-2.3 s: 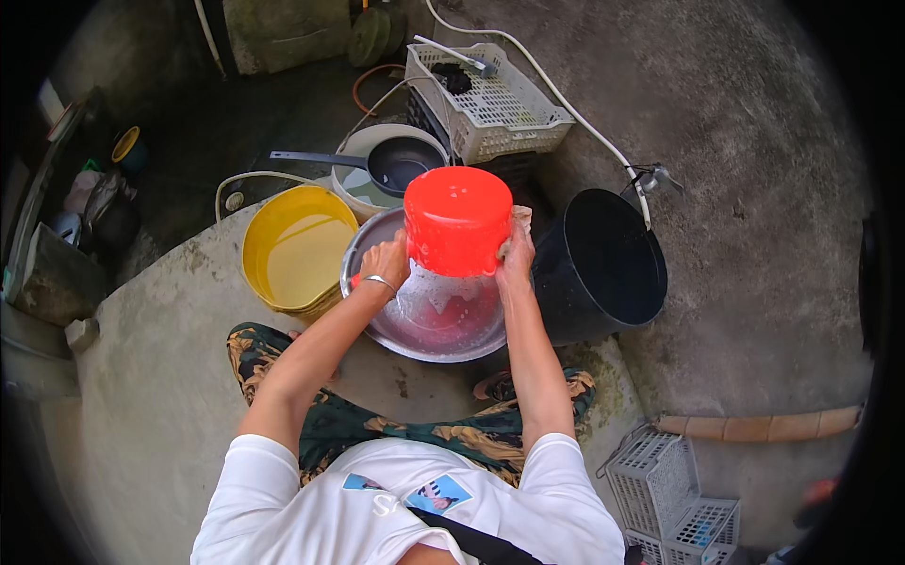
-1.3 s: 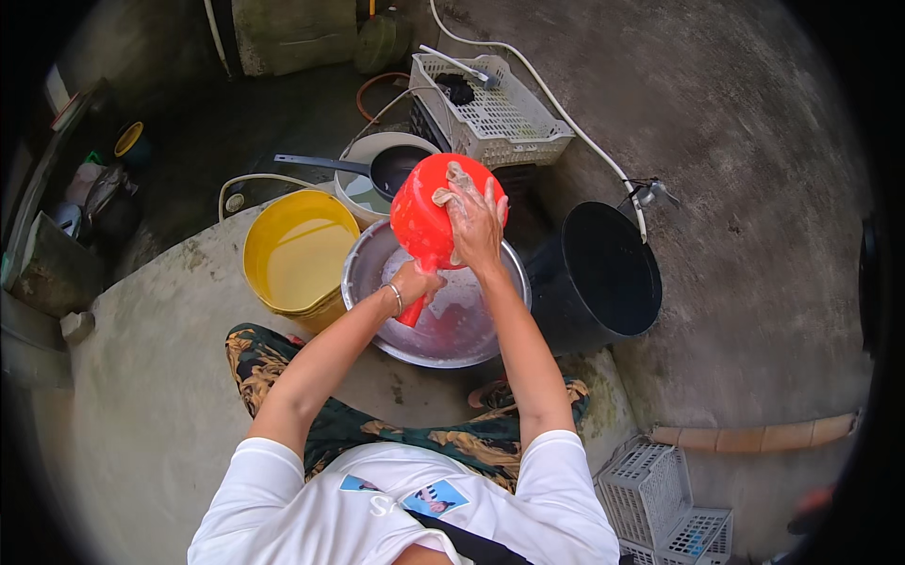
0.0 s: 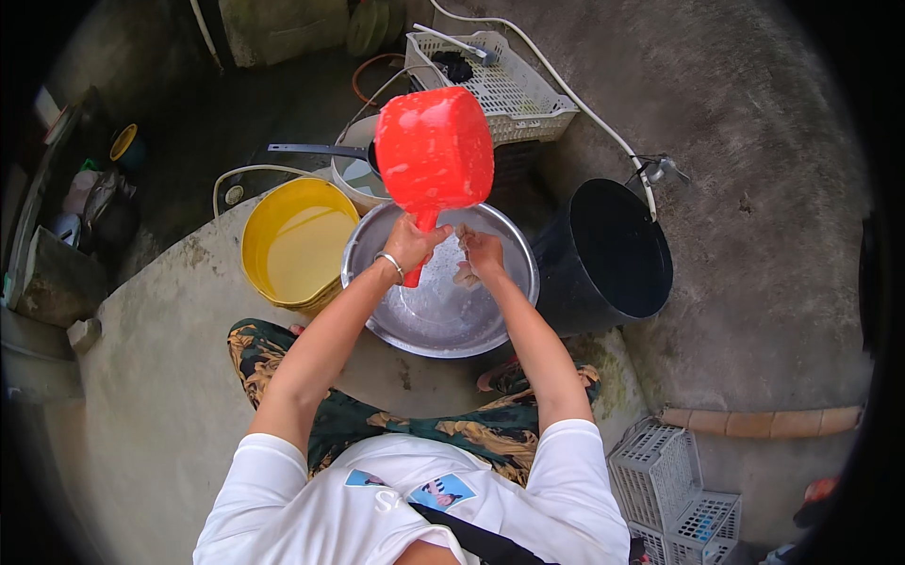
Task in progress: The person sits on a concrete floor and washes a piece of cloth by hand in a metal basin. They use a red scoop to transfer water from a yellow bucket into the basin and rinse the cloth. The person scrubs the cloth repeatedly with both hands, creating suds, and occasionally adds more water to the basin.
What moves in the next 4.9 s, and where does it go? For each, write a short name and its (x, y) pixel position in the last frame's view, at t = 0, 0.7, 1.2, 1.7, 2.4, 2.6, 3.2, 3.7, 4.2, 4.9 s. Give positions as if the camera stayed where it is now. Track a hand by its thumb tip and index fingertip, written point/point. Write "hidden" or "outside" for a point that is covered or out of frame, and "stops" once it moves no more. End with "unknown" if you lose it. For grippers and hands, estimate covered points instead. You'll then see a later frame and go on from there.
red plastic scoop: (434, 151) (431, 194) (444, 214) (468, 228) (481, 227) (476, 216) (506, 242) (470, 255) (481, 236) (441, 179)
small beige cloth: (465, 261) (437, 283) (441, 208) (432, 229) (473, 187) (500, 200) (498, 200) (477, 221) (460, 219) (439, 274)
left hand: (444, 237)/(437, 232) (402, 267)/(416, 235) (405, 276)/(422, 256) (416, 282)/(422, 223) (408, 263)/(447, 207) (398, 246)/(437, 189) (423, 255)/(435, 229) (402, 244)/(410, 229) (404, 263)/(411, 248) (388, 226)/(385, 216)
right hand: (463, 238)/(462, 242) (444, 284)/(443, 281) (465, 213)/(460, 208) (425, 234)/(421, 234) (500, 203)/(496, 190) (492, 238)/(493, 231) (490, 192)/(488, 188) (490, 238)/(487, 228) (446, 217)/(448, 202) (458, 275)/(454, 267)

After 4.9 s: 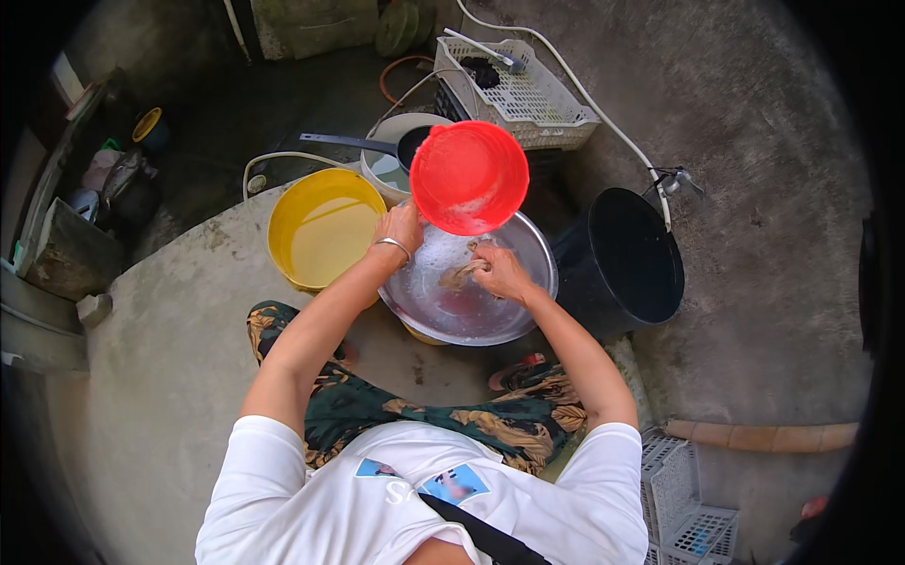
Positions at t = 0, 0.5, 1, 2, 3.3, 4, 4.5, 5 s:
red plastic scoop: (470, 178) (421, 149) (405, 166) (476, 168) (202, 170) (185, 216) stops
small beige cloth: (464, 267) (480, 281) (479, 267) stops
left hand: (417, 219)/(414, 209) (429, 215)/(423, 210) (404, 237)/(397, 232) (457, 233)/(441, 214) (248, 164)/(250, 167) (223, 204)/(223, 209) stops
right hand: (481, 270)/(477, 262) (487, 264)/(490, 259) (547, 255)/(553, 255) (492, 209)/(489, 199) (395, 177)/(394, 183) (343, 215)/(346, 216) (337, 205)/(340, 214) (377, 134)/(368, 141)

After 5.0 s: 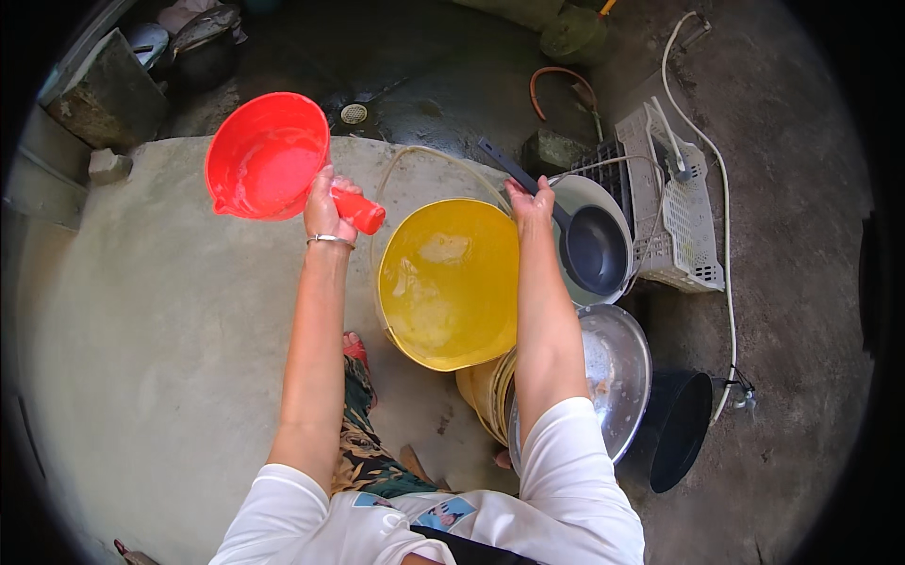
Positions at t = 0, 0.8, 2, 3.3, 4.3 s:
red plastic scoop: (269, 157) (272, 153) (292, 153) (355, 88) outside
dark long-handled ladle: (594, 249) (608, 209) (441, 299) (603, 208) (721, 21)
left hand: (329, 166)/(329, 174) (338, 158)/(341, 166) (357, 162)/(355, 169) (388, 124)/(397, 136) (417, 26)/(429, 44)
right hand: (543, 176)/(526, 174) (600, 263)/(601, 264) (478, 382)/(472, 374) (636, 383)/(622, 349) (793, 286)/(785, 255)

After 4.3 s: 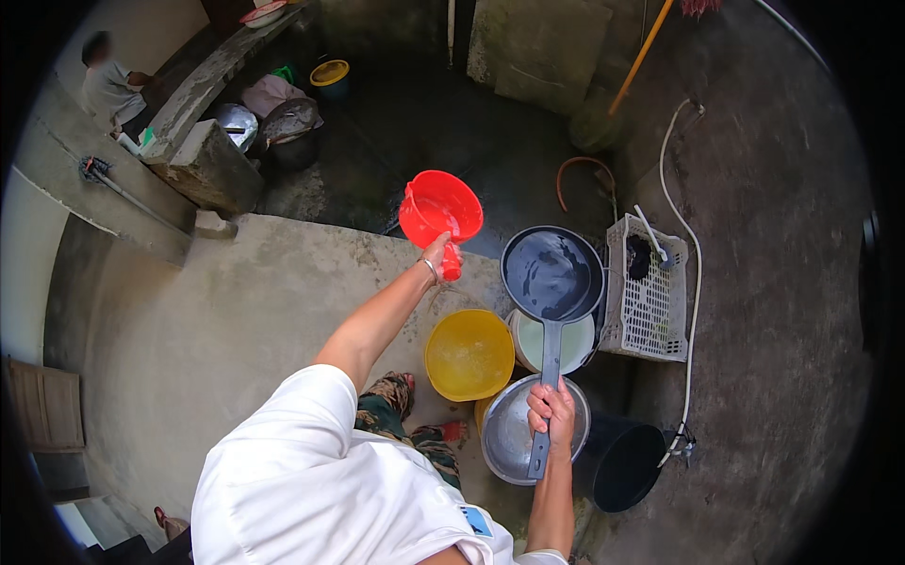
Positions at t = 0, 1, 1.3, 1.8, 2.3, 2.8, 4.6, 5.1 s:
red plastic scoop: (440, 210) (426, 112) (428, 100) (453, 114) (465, 110) (458, 109) (446, 95) (464, 112)
dark long-handled ladle: (552, 275) (524, 159) (526, 149) (515, 128) (535, 123) (525, 128) (554, 378) (544, 351)
left hand: (447, 229)/(453, 243) (444, 117)/(449, 124) (447, 119)/(445, 123) (439, 143)/(433, 130) (442, 135)/(439, 125) (458, 117)/(463, 123) (427, 116)/(420, 111) (447, 127)/(451, 135)
right hand: (549, 387)/(547, 376) (496, 160)/(501, 150) (496, 145)/(498, 137) (487, 120)/(490, 115) (507, 115)/(509, 110) (502, 118)/(506, 115) (522, 347)/(530, 351) (525, 336)/(523, 337)

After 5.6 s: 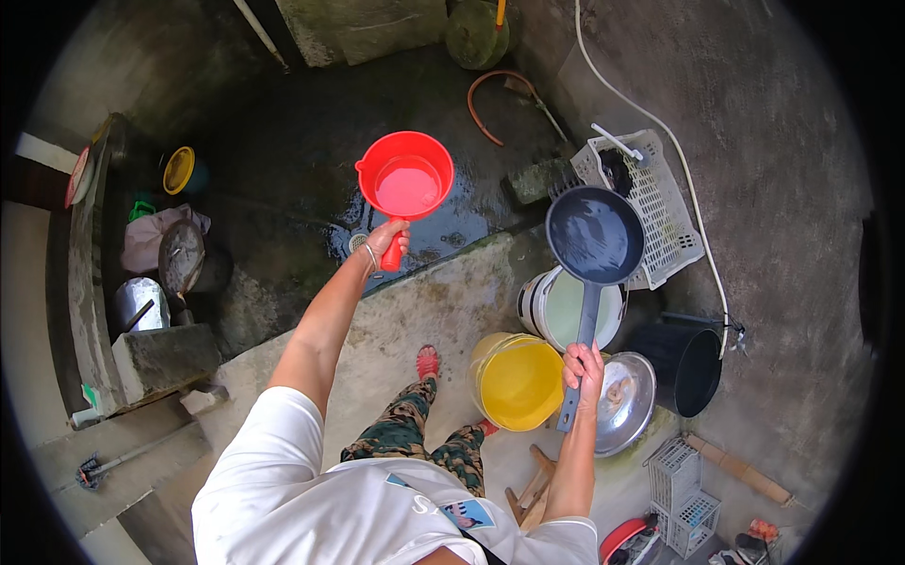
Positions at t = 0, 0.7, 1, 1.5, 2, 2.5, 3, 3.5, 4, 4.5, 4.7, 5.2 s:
red plastic scoop: (406, 177) (418, 177) (419, 168) (387, 149) (385, 84) (436, 162) (529, 316) (533, 379) (540, 380) (513, 281) (418, 218) (273, 148)
dark long-handled ladle: (595, 237) (454, 119) (440, 94) (546, 164) (598, 293) (587, 311) stops
left hand: (408, 223)/(407, 225) (423, 203)/(425, 208) (419, 196)/(423, 203) (374, 178)/(391, 176) (361, 129)/(393, 121) (438, 206)/(441, 206) (519, 374)/(515, 372) (473, 399)/(476, 394) (457, 385)/(460, 378) (452, 294)/(468, 287) (355, 238)/(374, 232) (247, 174)/(273, 159)
right hand: (583, 346)/(582, 341) (468, 231)/(477, 203) (466, 214)/(472, 178) (530, 278)/(547, 251) (567, 345)/(570, 337) (551, 306)/(543, 304) (505, 396)/(503, 383) (531, 422)/(539, 417) (524, 433)/(526, 429) (489, 376)/(495, 366) (424, 323)/(431, 312) (314, 228)/(317, 217)

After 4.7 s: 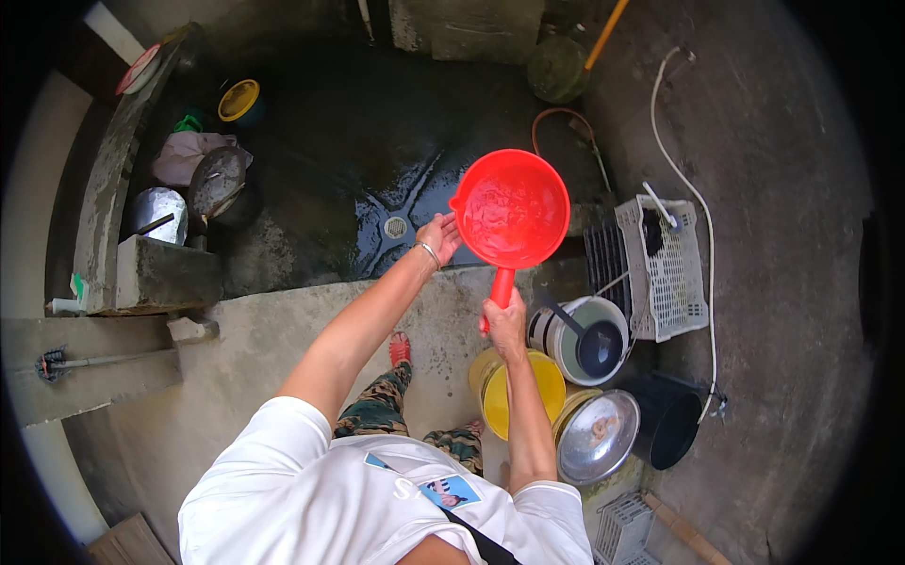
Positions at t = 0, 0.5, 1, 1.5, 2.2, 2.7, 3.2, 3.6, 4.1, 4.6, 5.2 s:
red plastic scoop: (511, 209) (397, 100) (383, 74) (381, 97) (401, 131) (358, 91) (354, 83) (357, 74) (359, 81) (365, 62) (512, 83)
left hand: (433, 210)/(451, 211) (344, 116)/(374, 113) (349, 75)/(356, 73) (354, 114)/(345, 108) (379, 149)/(379, 142) (346, 112)/(316, 107) (346, 101)/(311, 94) (347, 92)/(311, 81) (343, 106)/(333, 103) (340, 105)/(362, 100) (313, 122)/(315, 127)
right hand: (485, 302)/(493, 294) (414, 184)/(419, 176) (410, 141)/(411, 137) (395, 102)/(395, 97) (411, 150)/(412, 150) (406, 129)/(416, 113) (396, 113)/(402, 108) (388, 104)/(397, 97) (413, 108)/(417, 108) (416, 101)/(423, 92) (533, 144)/(543, 137)

